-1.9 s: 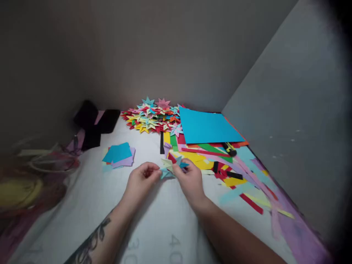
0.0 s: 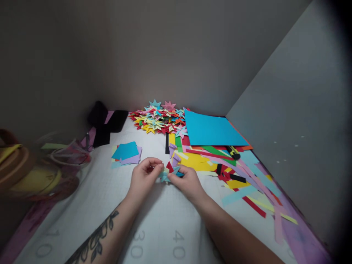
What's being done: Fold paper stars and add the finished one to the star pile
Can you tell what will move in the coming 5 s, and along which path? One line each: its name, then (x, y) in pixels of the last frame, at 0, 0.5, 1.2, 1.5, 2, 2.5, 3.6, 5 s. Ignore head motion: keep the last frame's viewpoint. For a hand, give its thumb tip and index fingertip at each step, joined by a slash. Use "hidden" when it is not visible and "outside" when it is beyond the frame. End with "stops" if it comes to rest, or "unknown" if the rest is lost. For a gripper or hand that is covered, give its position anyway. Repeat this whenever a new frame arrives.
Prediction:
left hand: (163, 165)/(161, 164) (167, 169)/(163, 167) (167, 170)/(165, 172) (165, 169)/(163, 171) (166, 167)/(163, 167) (165, 165)/(159, 165) (162, 170)/(162, 172) (163, 167)/(160, 175)
right hand: (170, 175)/(172, 180) (170, 171)/(173, 175) (173, 169)/(177, 174) (172, 169)/(176, 175) (171, 169)/(176, 177) (170, 171)/(172, 174) stops

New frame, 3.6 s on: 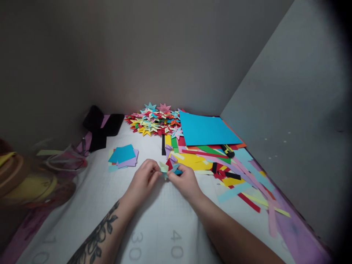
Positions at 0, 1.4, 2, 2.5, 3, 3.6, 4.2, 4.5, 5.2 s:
multicolored paper star: (168, 171) (167, 171) (166, 171) (166, 171) (164, 174) (166, 177) (163, 201) (163, 199) (173, 166)
folded purple paper piece: (169, 148) (169, 148) (169, 148) (169, 148) (169, 148) (169, 148) (169, 148) (168, 152) (156, 171)
left hand: (158, 172)/(158, 174) (159, 169)/(157, 176) (163, 169)/(156, 166) (163, 170)/(156, 164) (161, 172)/(152, 166) (164, 174)/(155, 167) (170, 144)/(168, 141) (169, 148)/(168, 146) (151, 166)/(150, 163)
right hand: (169, 173)/(171, 176) (168, 174)/(169, 177) (168, 173)/(170, 176) (167, 172)/(170, 176) (165, 174)/(166, 174) (165, 175)/(167, 179) (165, 202)/(165, 198) (165, 202)/(164, 197) (173, 161)/(174, 167)

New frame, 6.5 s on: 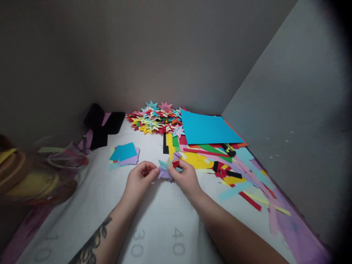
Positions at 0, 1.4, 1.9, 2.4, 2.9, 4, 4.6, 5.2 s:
multicolored paper star: (170, 168) (165, 173) stops
right hand: (168, 166)/(170, 170) (165, 171)/(171, 175) (166, 171)/(174, 176) (163, 174)/(170, 177) (166, 173)/(165, 173) (167, 173)/(167, 175) stops

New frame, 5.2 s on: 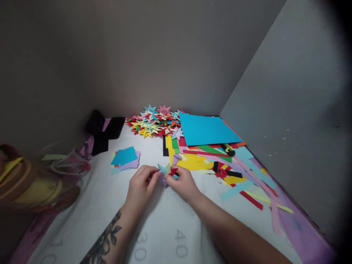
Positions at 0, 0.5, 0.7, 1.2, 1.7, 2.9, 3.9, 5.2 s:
multicolored paper star: (166, 175) (165, 173) (164, 174) (166, 174) (166, 174) (165, 179) (164, 189) (183, 178)
folded purple paper piece: (177, 159) (177, 159) (177, 159) (177, 159) (177, 159) (177, 159) (177, 159) (167, 162)
left hand: (159, 173)/(159, 174) (156, 171)/(157, 173) (155, 170)/(156, 176) (156, 170)/(157, 177) (161, 171)/(157, 168) (162, 176)/(157, 169) (157, 184)/(162, 180) (168, 159)/(164, 161)
right hand: (167, 176)/(168, 178) (166, 174)/(166, 177) (165, 174)/(165, 177) (166, 174)/(166, 177) (167, 172)/(166, 175) (166, 177)/(169, 178) (172, 190)/(167, 191) (186, 174)/(182, 173)

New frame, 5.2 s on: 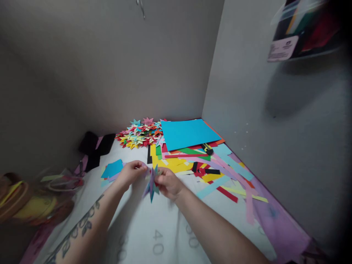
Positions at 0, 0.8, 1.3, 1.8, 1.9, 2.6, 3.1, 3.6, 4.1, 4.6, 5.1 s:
multicolored paper star: (152, 182) (151, 173) (151, 175) (149, 176) (149, 176) (149, 179) (149, 181) (149, 181) (147, 182) (147, 181) (149, 178)
folded purple paper piece: (147, 170) (143, 176) (144, 176) (144, 177) (144, 177) (144, 180) (144, 181) (144, 181) (141, 179) (141, 179) (144, 177)
left hand: (148, 167)/(146, 169) (140, 176)/(141, 177) (141, 175)/(141, 176) (142, 175)/(142, 175) (142, 176)/(142, 175) (143, 180)/(142, 180) (143, 180)/(141, 183) (143, 179)/(142, 184) (144, 180)/(140, 184) (144, 180)/(137, 181) (141, 181)/(143, 180)
right hand: (152, 178)/(154, 178) (152, 171)/(154, 171) (151, 174)/(152, 174) (150, 176)/(153, 178) (150, 176)/(153, 178) (150, 179)/(153, 179) (150, 180)/(153, 181) (150, 180)/(154, 180) (148, 181)/(154, 184) (148, 183)/(152, 183) (150, 179)/(152, 181)

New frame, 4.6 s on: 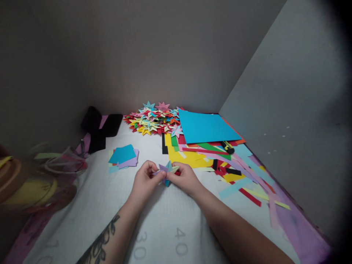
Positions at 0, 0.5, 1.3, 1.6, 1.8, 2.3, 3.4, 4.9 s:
left hand: (165, 172)/(156, 172) (161, 172)/(163, 171) (159, 171)/(160, 172) (157, 168)/(156, 171) (157, 169)/(160, 171) (163, 169)/(162, 168) (159, 166)/(158, 172) (165, 171)/(159, 166)

